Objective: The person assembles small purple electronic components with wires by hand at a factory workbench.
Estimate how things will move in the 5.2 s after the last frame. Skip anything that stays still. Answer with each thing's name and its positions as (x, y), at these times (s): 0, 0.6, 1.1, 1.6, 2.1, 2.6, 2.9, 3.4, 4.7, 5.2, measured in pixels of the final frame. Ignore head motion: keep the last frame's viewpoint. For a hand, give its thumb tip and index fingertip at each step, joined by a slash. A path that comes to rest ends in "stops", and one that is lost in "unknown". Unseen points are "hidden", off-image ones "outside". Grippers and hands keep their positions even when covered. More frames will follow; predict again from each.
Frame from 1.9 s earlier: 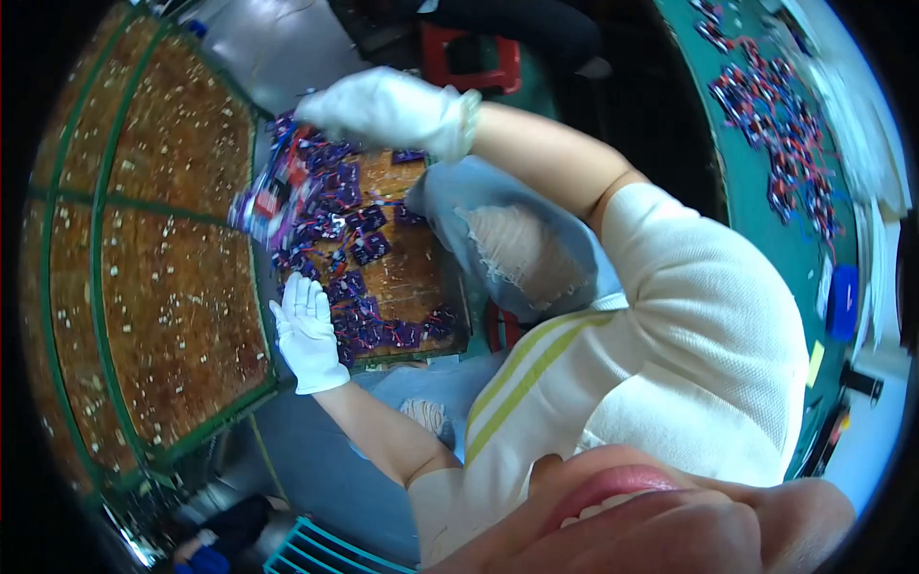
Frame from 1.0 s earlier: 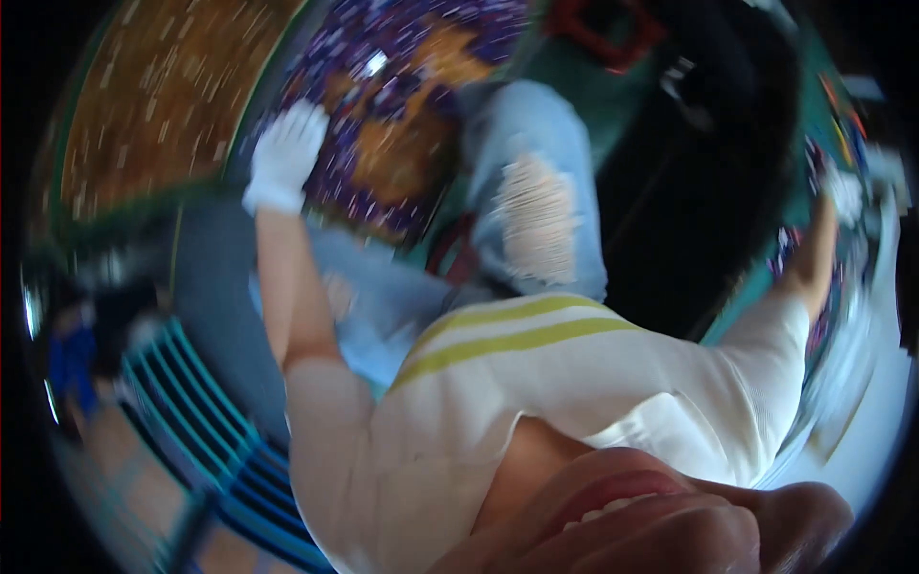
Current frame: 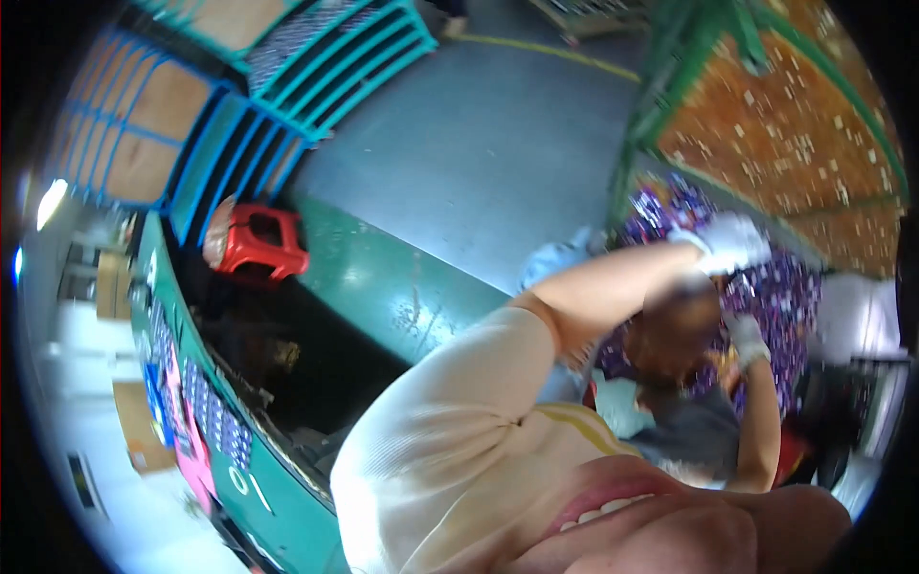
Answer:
purple circuit board with wires: hidden (747, 297) (747, 362) (739, 338) (717, 362) (728, 360) (722, 346) (737, 315) (762, 309) (757, 313)
left hand: (763, 269)/(757, 256) (719, 313)/(730, 297) (741, 360)/(739, 354) (762, 326)/(774, 314) (735, 346)/(728, 347) (776, 308)/(746, 323) (749, 339)/(755, 321) (739, 328)/(734, 318) (756, 253)/(733, 278) (773, 298)/(766, 281)
right hand: (726, 314)/(727, 318) (749, 331)/(751, 323) (788, 345)/(793, 334) (733, 343)/(725, 344) (763, 356)/(762, 338) (772, 333)/(778, 315) (774, 355)/(785, 334) (707, 386)/(769, 309) (774, 312)/(774, 295) (775, 306)/(782, 299)

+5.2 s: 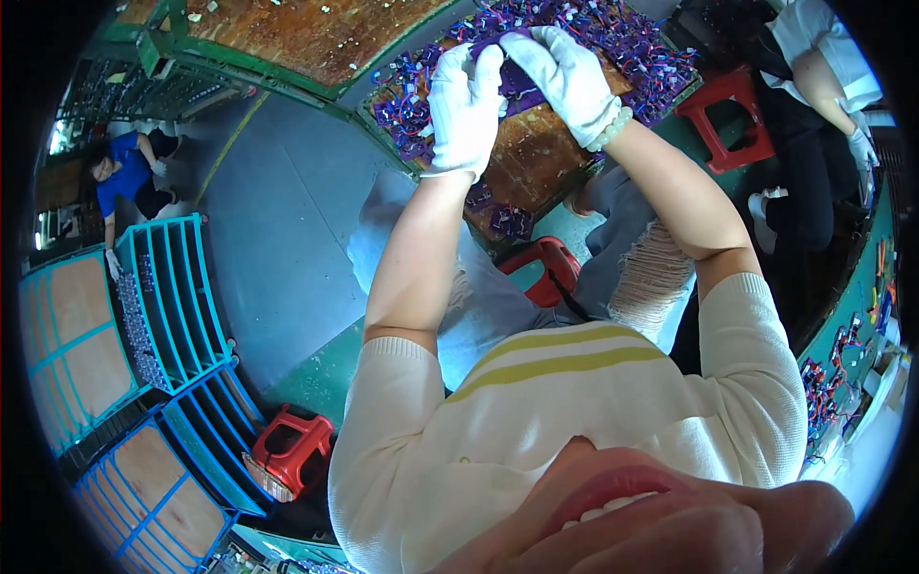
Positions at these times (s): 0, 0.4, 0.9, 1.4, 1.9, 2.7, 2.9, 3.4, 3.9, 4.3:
purple circuit board with wires: (517, 77) (518, 77) (520, 70) (519, 41) (514, 40) (445, 1) (424, 11) (749, 80) (838, 326) (834, 337)
left hand: (501, 54)/(488, 51) (458, 52)/(486, 50) (453, 47)/(480, 49) (533, 70)/(449, 36) (510, 68)/(464, 28) (414, 33)/(431, 12) (400, 50)/(407, 32) (558, 130)/(534, 116) (488, 203)/(483, 200) (494, 161)/(492, 169)
right hand: (522, 52)/(528, 38) (553, 42)/(534, 32) (542, 38)/(530, 25) (548, 44)/(551, 40) (559, 30)/(550, 24) (536, 72)/(533, 74) (553, 42)/(560, 65) (809, 130)/(810, 108) (861, 347)/(858, 354) (848, 364)/(845, 356)

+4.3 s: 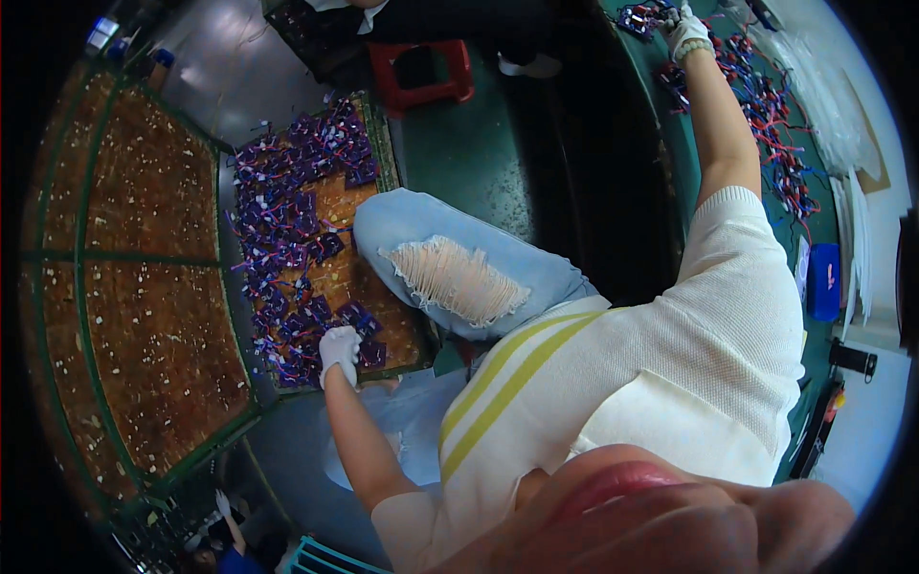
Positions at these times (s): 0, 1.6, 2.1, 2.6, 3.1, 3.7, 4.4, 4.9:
purple circuit board with wires: hidden (252, 303) (255, 282) (258, 324) (242, 321) (272, 278) (260, 351) (228, 321)
left hand: (350, 336)/(354, 341) (272, 307)/(280, 310) (273, 305)/(270, 310) (257, 335)/(255, 334) (264, 341)/(263, 338) (280, 326)/(259, 316) (235, 362)/(226, 366) (242, 379)/(240, 361)
right hand: (677, 6)/(667, 9) (249, 291)/(243, 311) (218, 252)/(268, 295) (270, 321)/(243, 348) (237, 292)/(254, 312) (275, 272)/(254, 259) (254, 368)/(236, 358) (228, 340)/(217, 324)

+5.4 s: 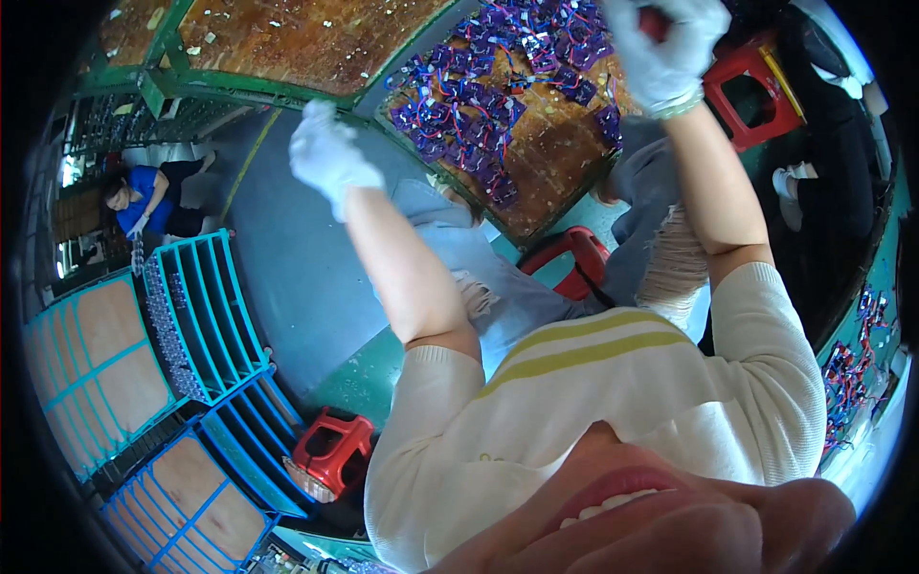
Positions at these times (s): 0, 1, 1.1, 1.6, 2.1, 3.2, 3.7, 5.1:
purple circuit board with wires: (653, 24) (500, 58) (500, 68) (539, 111) (538, 92) (535, 109) (515, 73) (522, 76)
left hand: (327, 107)/(332, 105) (488, 68)/(464, 38) (468, 70)/(478, 51) (533, 86)/(531, 75) (546, 127)/(550, 105) (485, 69)/(514, 82) (501, 54)/(496, 63) (482, 69)/(482, 55)
right hand: (602, 8)/(619, 2) (553, 34)/(532, 28) (552, 31)/(533, 27) (524, 67)/(517, 70) (522, 85)/(502, 100) (535, 78)/(538, 75) (527, 45)/(528, 31) (551, 41)/(533, 34)

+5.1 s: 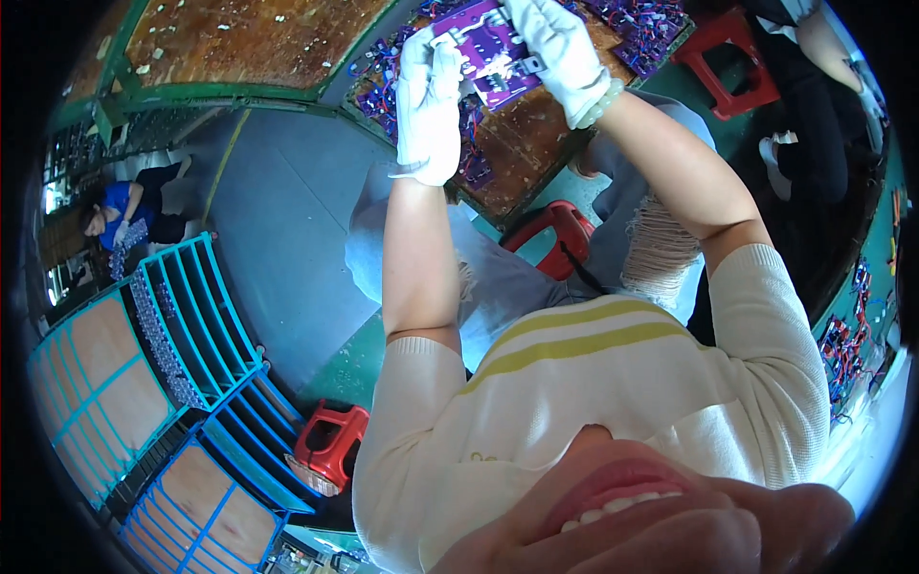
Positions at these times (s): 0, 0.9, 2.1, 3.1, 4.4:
purple circuit board with wires: (485, 52) (472, 35) (490, 14) (865, 279) hidden
left hand: (440, 48)/(441, 33) (467, 53)/(466, 34) (426, 38)/(492, 35) (481, 95)/(496, 78) (440, 60)/(407, 25)
right hand: (516, 13)/(497, 7) (527, 12)/(511, 6) (633, 34)/(622, 20) (891, 283)/(885, 297) (485, 65)/(512, 82)

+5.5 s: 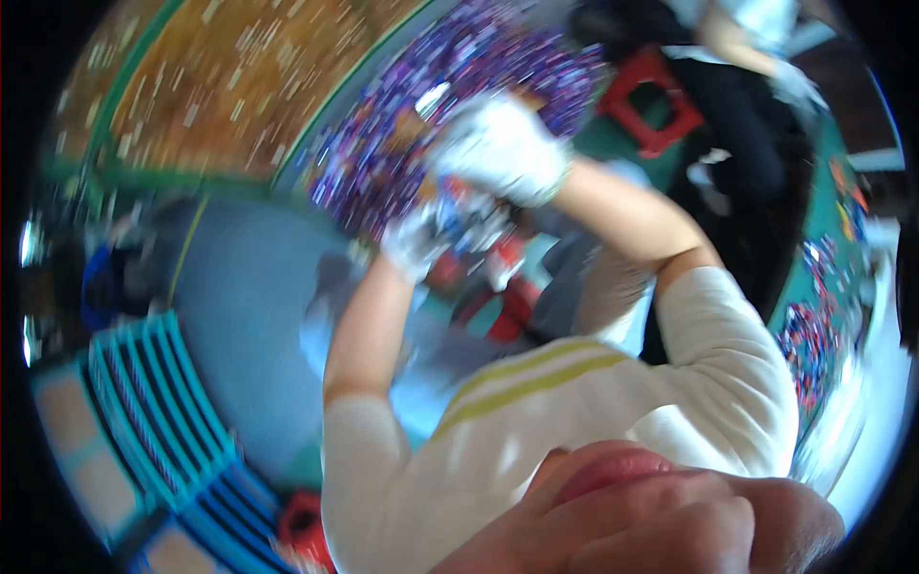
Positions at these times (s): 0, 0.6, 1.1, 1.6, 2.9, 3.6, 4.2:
purple circuit board with wires: (474, 241) (392, 183) (492, 225) (470, 193) (422, 205) (388, 149) (402, 159)
left hand: (448, 202)/(469, 203) (327, 154)/(361, 148) (499, 202)/(515, 212) (508, 182)/(474, 144) (298, 164)/(334, 161) (365, 142)/(370, 134) (349, 156)/(364, 146)
right hand: (460, 176)/(448, 164) (426, 169)/(433, 159) (470, 130)/(483, 136) (470, 157)/(435, 144) (419, 178)/(411, 173) (410, 152)/(417, 103) (428, 115)/(408, 111)

